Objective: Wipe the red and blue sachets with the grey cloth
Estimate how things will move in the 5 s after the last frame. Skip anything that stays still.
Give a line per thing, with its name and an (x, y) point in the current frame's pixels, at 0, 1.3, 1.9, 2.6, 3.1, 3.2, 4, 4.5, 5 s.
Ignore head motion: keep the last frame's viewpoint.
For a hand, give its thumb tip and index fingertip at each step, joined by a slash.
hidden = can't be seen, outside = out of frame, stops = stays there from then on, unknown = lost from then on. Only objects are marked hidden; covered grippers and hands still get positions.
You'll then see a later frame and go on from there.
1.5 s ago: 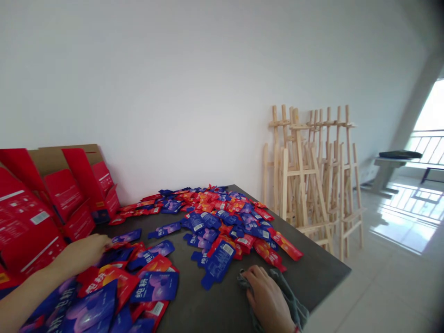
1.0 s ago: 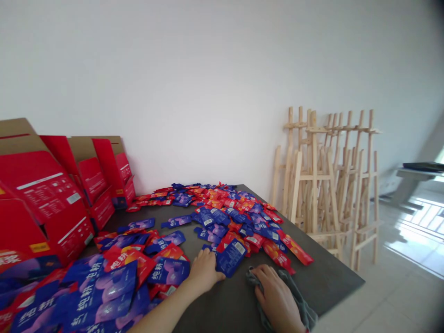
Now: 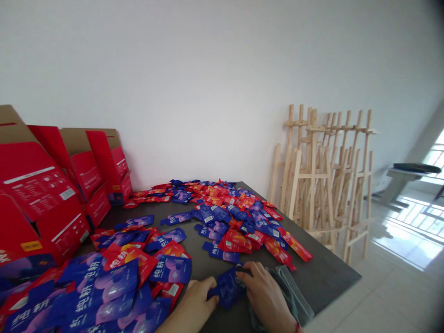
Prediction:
grey cloth: (291, 294) (287, 293) (278, 298) (290, 293) (289, 298) (284, 298) (291, 296) (286, 293) (287, 298)
blue sachet: (228, 286) (232, 281) (234, 277) (239, 308) (229, 293) (233, 283) (232, 295) (235, 288) (231, 287)
left hand: (213, 301)/(218, 295) (212, 295)/(217, 290) (210, 284)/(214, 286) (225, 313)/(221, 313) (219, 303)/(218, 307) (217, 303)/(216, 307) (219, 302)/(216, 307) (218, 299)/(216, 304) (217, 299)/(215, 305)
right hand: (254, 288)/(236, 276) (249, 307)/(230, 300) (265, 273)/(256, 266) (251, 292)/(237, 295) (236, 292)/(228, 292) (225, 300)/(224, 304) (248, 284)/(237, 283) (241, 301)/(235, 306) (237, 295)/(231, 299)

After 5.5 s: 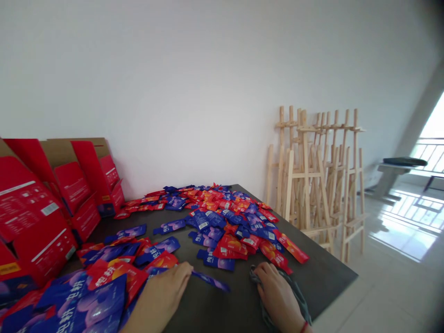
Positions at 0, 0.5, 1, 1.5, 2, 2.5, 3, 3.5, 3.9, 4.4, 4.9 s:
grey cloth: (293, 293) (295, 293) (294, 293) (296, 296) (296, 297) (289, 297) (289, 298) (282, 307) (291, 298) (283, 305) (276, 303)
blue sachet: (210, 280) (163, 266) (112, 251) stops
red sachet: (230, 248) (230, 248) (230, 248) (229, 244) (215, 297) (236, 306) (224, 308) (214, 311) (231, 300) (227, 292) (227, 282)
right hand: (265, 282)/(255, 277) (263, 284)/(252, 278) (261, 284)/(251, 278) (262, 284)/(252, 279) (262, 282)/(254, 274) (250, 291)/(239, 287) (250, 293)/(240, 288) (232, 307)/(218, 302) (258, 285)/(247, 280) (239, 322)/(225, 310) (265, 276)/(259, 271)

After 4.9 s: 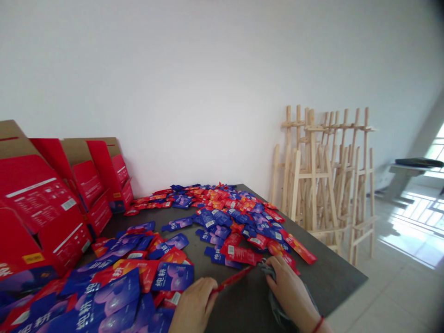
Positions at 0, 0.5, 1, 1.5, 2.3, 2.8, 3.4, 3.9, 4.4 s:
grey cloth: (283, 301) (294, 302) (295, 299) (295, 296) (301, 295) stops
red sachet: (234, 278) (234, 302) (235, 301) (239, 298) (227, 288) (180, 268) (129, 247) stops
red sachet: (242, 255) (242, 255) (242, 255) (242, 255) (242, 255) (242, 255) (242, 255) (246, 258) (235, 303)
left hand: (212, 293)/(217, 297) (221, 316)/(223, 317) (220, 315)/(223, 316) (224, 314)/(224, 315) (207, 280)/(208, 286) unknown
right hand: (272, 273)/(266, 269) (247, 295)/(236, 290) (250, 295)/(240, 290) (262, 294)/(250, 286) (267, 287)/(257, 279) stops

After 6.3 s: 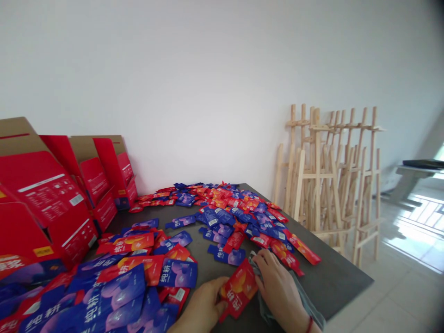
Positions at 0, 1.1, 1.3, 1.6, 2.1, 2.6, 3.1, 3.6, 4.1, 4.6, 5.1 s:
grey cloth: (300, 296) (299, 296) (296, 300) (291, 301) (300, 299) (299, 302) (297, 301) (290, 300) (290, 300) (288, 301) (292, 291)
red sachet: (239, 289) (242, 295) (235, 300) (230, 300) (242, 295) (238, 293) (233, 298) (236, 290) (236, 290) (244, 292) (237, 294)
left hand: (223, 312)/(236, 291) (221, 307)/(226, 285) (220, 308)/(226, 287) (220, 307)/(227, 283) (221, 303)/(227, 283) (221, 303)/(227, 283) (219, 307)/(226, 277) (220, 307)/(225, 279) (221, 304)/(226, 281) (222, 299)/(226, 288) (218, 298)/(225, 293)
right hand: (261, 274)/(252, 264) (264, 280)/(254, 276) (248, 290)/(236, 285) (232, 288)/(228, 292) (262, 287)/(251, 281) (261, 310)/(248, 298) (251, 294)/(240, 287) (247, 319)/(239, 314) (250, 320)/(236, 312) (267, 278)/(257, 272) (252, 276)/(245, 275)

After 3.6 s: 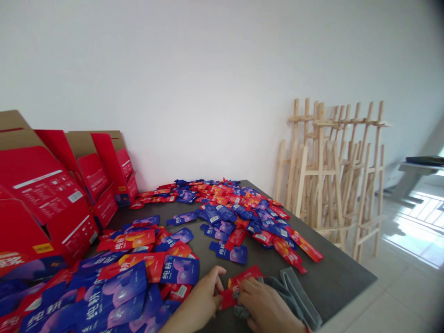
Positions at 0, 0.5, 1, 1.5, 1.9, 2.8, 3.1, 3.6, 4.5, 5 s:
grey cloth: (291, 296) (292, 296) (289, 297) (293, 286) (288, 292) (296, 289) (291, 293) (297, 292) (304, 289) (302, 289)
red sachet: (237, 286) (238, 286) (245, 287) (238, 290) (242, 275) (242, 288) (232, 295) (237, 289) (239, 276) (124, 243)
left hand: (221, 302)/(227, 275) (222, 300)/(227, 277) (223, 294)/(227, 284) (220, 294)/(226, 289) (220, 281)/(226, 288) (216, 295)/(226, 305) (216, 294)/(226, 304) (214, 292)/(221, 298) (215, 280)/(220, 283) (97, 231)/(95, 240)
right hand: (249, 314)/(240, 310) (251, 315)/(238, 307) (269, 274)/(258, 268) (254, 272)/(246, 271) (279, 262)/(271, 258) (260, 273)/(250, 266) (235, 284)/(232, 289) (257, 283)/(247, 281) (270, 276)/(263, 273) (269, 279)/(261, 275)

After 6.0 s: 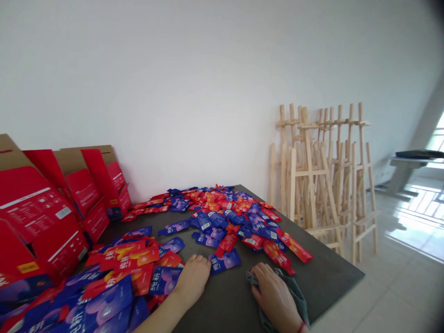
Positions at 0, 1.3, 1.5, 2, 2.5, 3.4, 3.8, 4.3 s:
grey cloth: (293, 291) (283, 296) (286, 294) (277, 294) (285, 298) (292, 298) (284, 298) (274, 296)
blue sachet: (224, 262) (230, 297) (234, 293) (223, 293) (239, 288) (240, 288) (227, 292) (226, 274)
left hand: (203, 270)/(210, 270) (222, 308)/(231, 269) (219, 307)/(224, 274) (215, 303)/(224, 278) (217, 298)/(222, 273) (217, 296)/(222, 273) (215, 297)/(222, 272) (207, 283)/(216, 267)
right hand: (258, 284)/(251, 281) (243, 289)/(234, 284) (253, 281)/(246, 277) (230, 286)/(222, 287) (262, 279)/(252, 274) (265, 282)/(255, 275) (237, 282)/(230, 277) (261, 271)/(257, 269)

